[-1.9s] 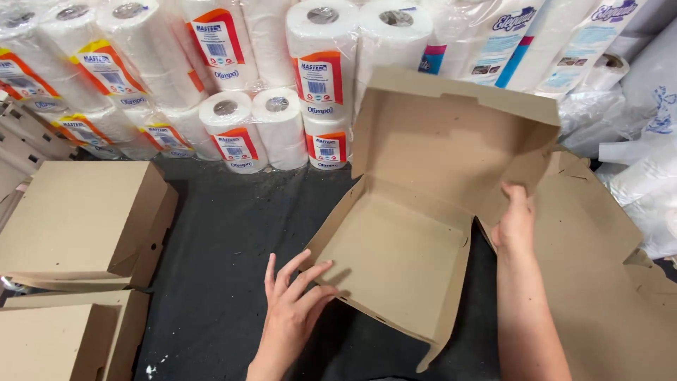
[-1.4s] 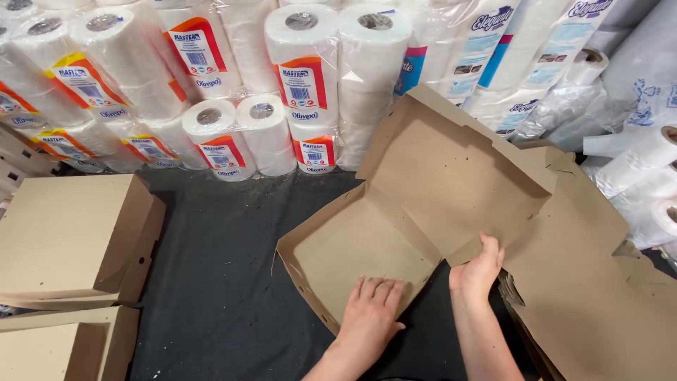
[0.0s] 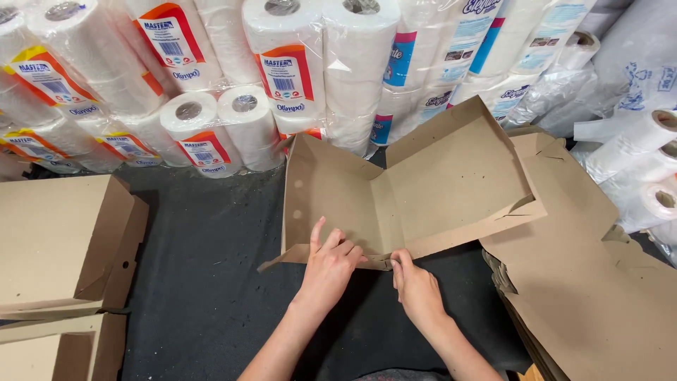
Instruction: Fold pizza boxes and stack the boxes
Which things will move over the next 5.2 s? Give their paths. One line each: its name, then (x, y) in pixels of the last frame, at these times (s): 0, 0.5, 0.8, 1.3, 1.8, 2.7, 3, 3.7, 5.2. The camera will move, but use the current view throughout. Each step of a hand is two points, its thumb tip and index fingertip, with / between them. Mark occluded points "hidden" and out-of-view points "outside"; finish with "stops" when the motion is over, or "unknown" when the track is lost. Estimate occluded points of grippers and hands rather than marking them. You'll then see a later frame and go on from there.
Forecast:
brown cardboard pizza box: (389, 206) (383, 205) (360, 215) (270, 229) (282, 228) (272, 231) (272, 231) (276, 229) (287, 242)
left hand: (365, 252)/(349, 263) (347, 245)/(331, 255) (315, 264)/(298, 274) (225, 282)/(230, 292) (335, 290)/(332, 271) (341, 274)/(334, 279) (341, 273)/(334, 279) (340, 277)/(337, 275) (328, 188)/(326, 184)
right hand: (394, 264)/(392, 265) (400, 273)/(397, 260) (409, 278)/(421, 244) (362, 278)/(363, 275) (361, 281)/(359, 273) (393, 272)/(391, 266) (392, 272)/(388, 267) (390, 274)/(386, 272) (424, 253)/(413, 226)

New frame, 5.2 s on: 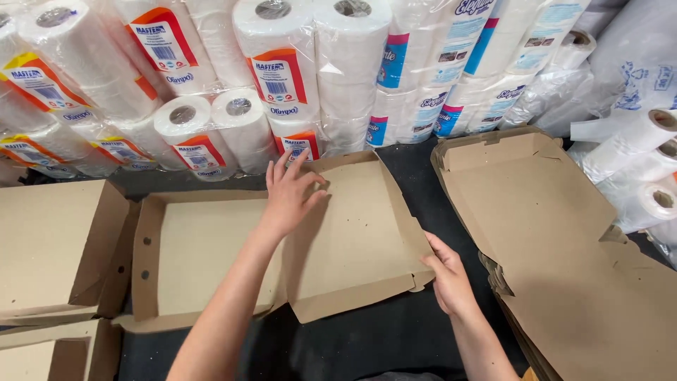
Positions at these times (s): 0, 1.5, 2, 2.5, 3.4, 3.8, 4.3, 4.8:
brown cardboard pizza box: (284, 246) (290, 227) (289, 226) (284, 227) (374, 225) (370, 224) (370, 222) (368, 228)
left hand: (325, 191)/(323, 186) (295, 282)/(294, 275) (282, 278)/(297, 281) (284, 283)/(288, 284) (293, 291)/(292, 291) (250, 296)/(262, 287) (247, 302)/(263, 290) (223, 325)/(219, 304)
right hand: (421, 255)/(410, 228) (374, 278)/(373, 275) (372, 273)/(367, 270) (377, 263)/(374, 262) (489, 260)/(472, 260) (341, 290)/(330, 278) (332, 276)/(321, 276) (392, 293)/(384, 278)

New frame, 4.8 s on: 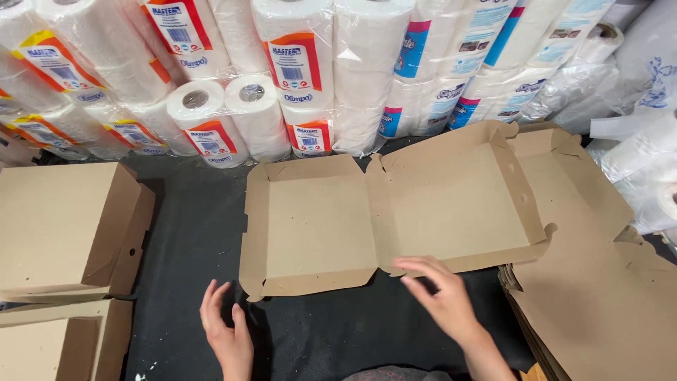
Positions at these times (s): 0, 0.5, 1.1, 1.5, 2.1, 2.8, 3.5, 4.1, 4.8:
brown cardboard pizza box: (381, 217) (386, 219) (480, 244) (610, 276) (584, 257) stops
brown cardboard pizza box: (40, 352) (40, 352) (40, 352) (40, 352) (40, 352) (40, 352) (40, 352) (40, 352) outside
left hand: (233, 307)/(229, 286) (291, 307)/(282, 284) (308, 302)/(303, 277) (417, 227)/(410, 199) (517, 207)/(511, 171) (568, 378)/(601, 351) (318, 357)/(321, 334) outside outside
right hand: (403, 282)/(395, 267) (478, 255)/(484, 245) (601, 341)/(601, 360) outside outside outside (384, 348)/(368, 338) (198, 347)/(186, 341) outside/(67, 348)

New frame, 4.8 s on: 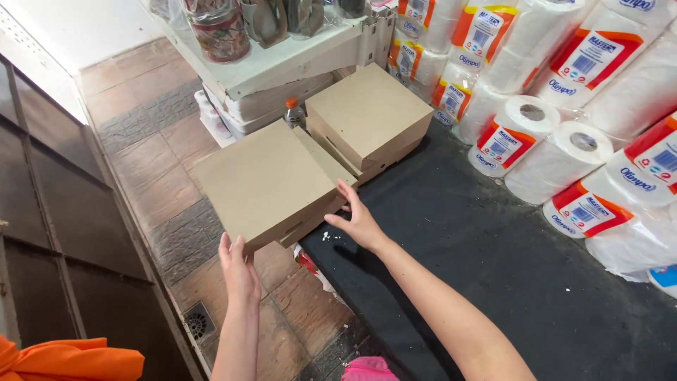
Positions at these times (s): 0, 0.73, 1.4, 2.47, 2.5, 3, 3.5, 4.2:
brown cardboard pizza box: (267, 182) (446, 207) (643, 301) (657, 293) (655, 295) (653, 283) (644, 288) (656, 285)
left hand: (240, 237)/(223, 233) (369, 257)/(359, 223) (583, 318)/(650, 325) (623, 339)/(620, 340) (625, 340)/(620, 342) (622, 340)/(621, 314) (618, 353)/(646, 323) (618, 342)/(642, 311)
right hand: (322, 218)/(338, 179) (506, 274)/(513, 264) outside outside outside outside outside outside

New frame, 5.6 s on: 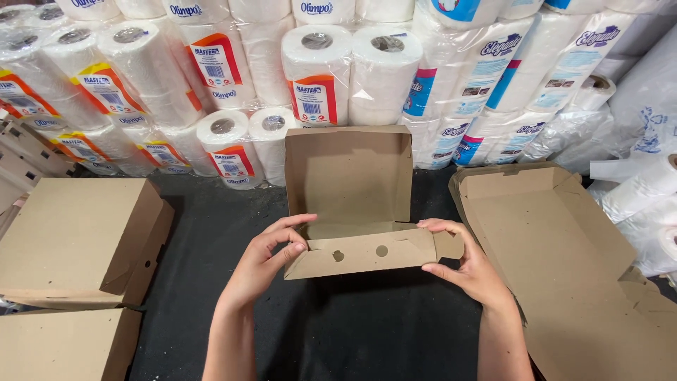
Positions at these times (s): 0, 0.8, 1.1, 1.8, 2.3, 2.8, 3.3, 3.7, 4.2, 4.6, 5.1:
brown cardboard pizza box: (354, 210) (351, 203) (353, 202) (352, 231) (411, 212) (417, 226) (393, 228) (389, 225) stops
left hand: (306, 243)/(308, 254) (266, 213)/(278, 233) (282, 222)/(293, 238) (344, 322)/(328, 325) (298, 290)/(319, 284) (362, 302)/(380, 297) (370, 246)/(353, 250) (365, 248)/(352, 252) (361, 247)/(347, 251) (382, 255)/(372, 262) (382, 254)/(371, 261)
right hand: (421, 268)/(431, 231) (419, 266)/(430, 230) (421, 263)/(431, 227) (402, 191)/(414, 168) (504, 214)/(510, 196) (474, 251)/(498, 234) (426, 268)/(423, 259) (397, 269)/(400, 266) (395, 267)/(396, 277) (388, 267)/(393, 274) (388, 269)/(392, 275)

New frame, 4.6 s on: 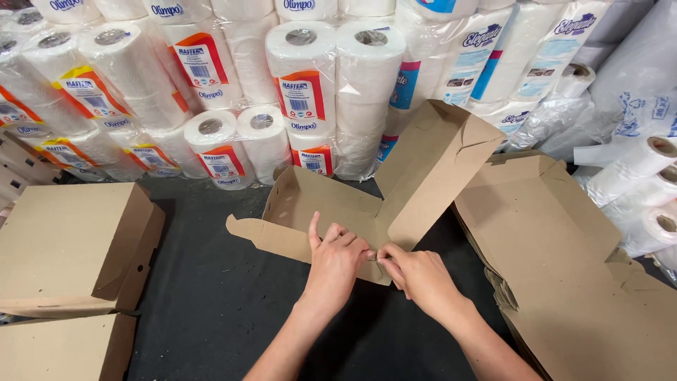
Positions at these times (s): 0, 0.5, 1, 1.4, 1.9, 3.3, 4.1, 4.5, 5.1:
brown cardboard pizza box: (379, 220) (378, 219) (380, 219) (381, 217) (382, 219) (274, 239) (276, 247) stops
left hand: (373, 250)/(364, 257) (373, 248)/(363, 256) (377, 253)/(370, 259) (372, 251)/(363, 259) (361, 259)/(352, 264) (323, 306)/(311, 279) (359, 266)/(355, 270) (364, 267)/(359, 271) (366, 264)/(368, 268)
right hand: (380, 261)/(386, 268) (380, 263)/(384, 269) (383, 267)/(378, 276) (392, 263)/(387, 270) (428, 240)/(419, 206) (362, 280)/(376, 278) (391, 263)/(383, 254) (384, 256)/(386, 258) (381, 261)/(381, 266)

